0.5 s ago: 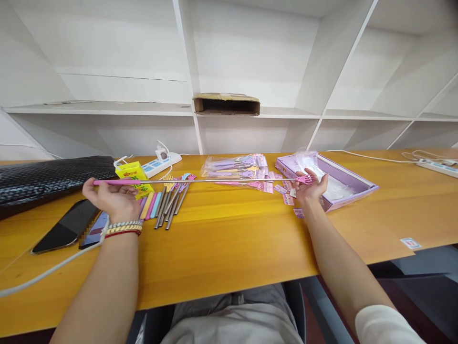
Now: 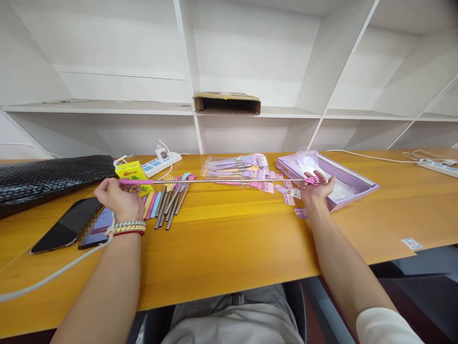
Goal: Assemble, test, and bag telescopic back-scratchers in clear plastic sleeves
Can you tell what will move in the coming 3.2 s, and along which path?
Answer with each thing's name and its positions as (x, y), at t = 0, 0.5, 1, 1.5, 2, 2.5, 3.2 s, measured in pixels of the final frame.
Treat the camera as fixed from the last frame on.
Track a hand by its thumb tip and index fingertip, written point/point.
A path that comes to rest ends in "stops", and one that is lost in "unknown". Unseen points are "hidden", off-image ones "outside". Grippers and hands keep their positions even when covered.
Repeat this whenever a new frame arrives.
pink telescopic back-scratcher: (218, 181) (230, 180) (241, 198) (232, 195) (232, 197) (237, 196) (230, 186)
left hand: (120, 182)/(111, 180) (173, 177)/(162, 179) (231, 207)/(226, 215) (222, 201)/(222, 197) (217, 197)/(216, 196) (220, 200)/(221, 195) (216, 188)/(199, 181)
right hand: (334, 177)/(316, 172) (305, 170)/(294, 171) (259, 182)/(254, 183) (250, 188)/(247, 193) (245, 195)/(247, 190) (247, 198)/(248, 188) (250, 191)/(250, 188)

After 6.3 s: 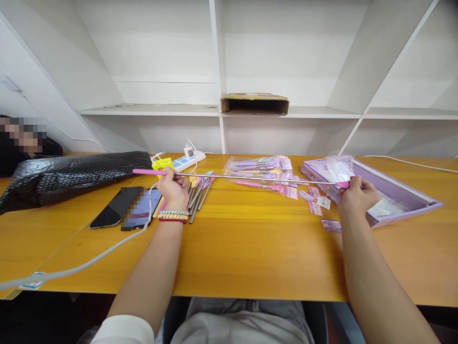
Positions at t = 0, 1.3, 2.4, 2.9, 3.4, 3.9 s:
pink telescopic back-scratcher: (242, 178) (253, 184) (250, 188) (255, 206) (260, 198) (271, 206)
left hand: (167, 162)/(173, 175) (146, 177)/(144, 176) (223, 179)/(213, 174) (248, 211)/(248, 202) (253, 208)/(254, 209) (266, 228)/(257, 226)
right hand: (354, 176)/(350, 179) (385, 181)/(351, 176) (272, 196)/(271, 198) (281, 188)/(279, 207) (275, 196)/(274, 196) (267, 200)/(266, 204)

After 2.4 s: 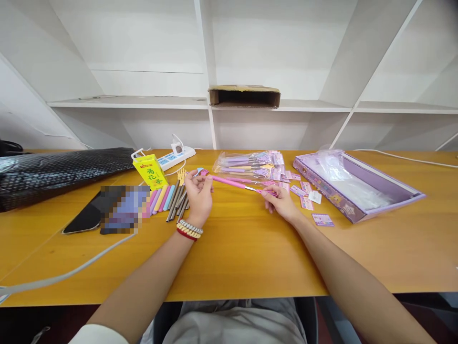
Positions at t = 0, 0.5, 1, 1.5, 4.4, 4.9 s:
pink telescopic back-scratcher: (242, 185) (247, 203) (252, 195) (263, 203) stops
left hand: (211, 177)/(201, 172) (238, 209)/(238, 200) (244, 207)/(245, 207) (257, 227)/(248, 225) unknown
right hand: (263, 193)/(262, 195) (272, 184)/(270, 204) (266, 193)/(265, 193) (258, 197)/(257, 202) unknown

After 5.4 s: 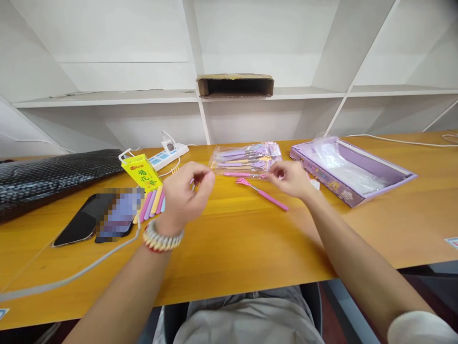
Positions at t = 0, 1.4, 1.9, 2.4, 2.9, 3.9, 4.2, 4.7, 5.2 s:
pink telescopic back-scratcher: (263, 194) (257, 194) (247, 191) (239, 179) (238, 182) (238, 181) (225, 182) (234, 185) (252, 182)
clear plastic sleeve: hidden hidden hidden hidden hidden (303, 161) (251, 195) (245, 204) (242, 193)
left hand: (206, 171)/(206, 168) (236, 195)/(236, 182) (243, 200)/(242, 204) (234, 192)/(234, 187) (235, 193)/(235, 188) (236, 191)/(236, 189) (230, 185)/(231, 189) (236, 189)/(241, 190) (243, 191)/(248, 185)
right hand: (268, 176)/(271, 176) (251, 193)/(249, 194) (247, 199)/(245, 198) (341, 163)/(341, 159) (339, 170)/(346, 170) (303, 145)/(305, 139) (244, 184)/(246, 176) (240, 193)/(240, 182) (238, 192)/(240, 194)

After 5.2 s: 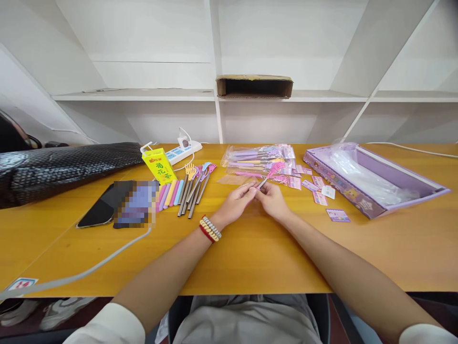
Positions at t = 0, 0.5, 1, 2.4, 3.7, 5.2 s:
pink telescopic back-scratcher: (263, 183) (272, 186) (272, 186) (255, 193) (241, 178) (228, 175)
clear plastic sleeve: (254, 191) (243, 184) (249, 181) (230, 177) (242, 184) (229, 181)
left hand: (256, 189)/(260, 184) (233, 177)/(232, 170) (244, 183)/(230, 172) (241, 180)/(240, 183) (258, 199)/(257, 205) (240, 181)/(235, 179)
right hand: (251, 190)/(251, 192) (258, 189)/(265, 188) (260, 186)/(261, 184) (254, 196)/(259, 188) (253, 209)/(251, 189) (253, 227)/(246, 201)

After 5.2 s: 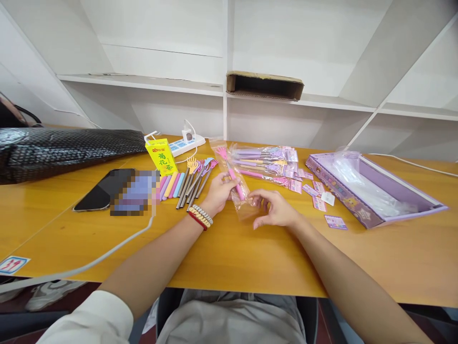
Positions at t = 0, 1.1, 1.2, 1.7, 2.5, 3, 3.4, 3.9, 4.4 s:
pink telescopic back-scratcher: (231, 172) (250, 179) (251, 179) (259, 174) (259, 179) (262, 179) (265, 185) stops
clear plastic sleeve: (232, 178) (250, 175) (252, 174) (262, 170) (262, 177) (264, 178) (269, 183) stops
small pink label card: hidden hidden hidden hidden hidden (295, 177) (311, 165) (314, 165) (304, 169)
left hand: (242, 179)/(237, 177) (254, 205)/(254, 186) (253, 204)/(251, 188) (249, 196)/(251, 184) (247, 196)/(249, 187) (248, 197)/(250, 188) (249, 200)/(251, 191) (248, 198)/(248, 189) (247, 197)/(246, 189)
right hand: (252, 226)/(247, 199) (260, 194)/(267, 196) (271, 185)/(277, 189) (306, 187)/(310, 189) (311, 188)/(324, 186) (292, 174)/(293, 173) (310, 165)/(313, 169) (309, 166)/(316, 164) (306, 169)/(304, 168)

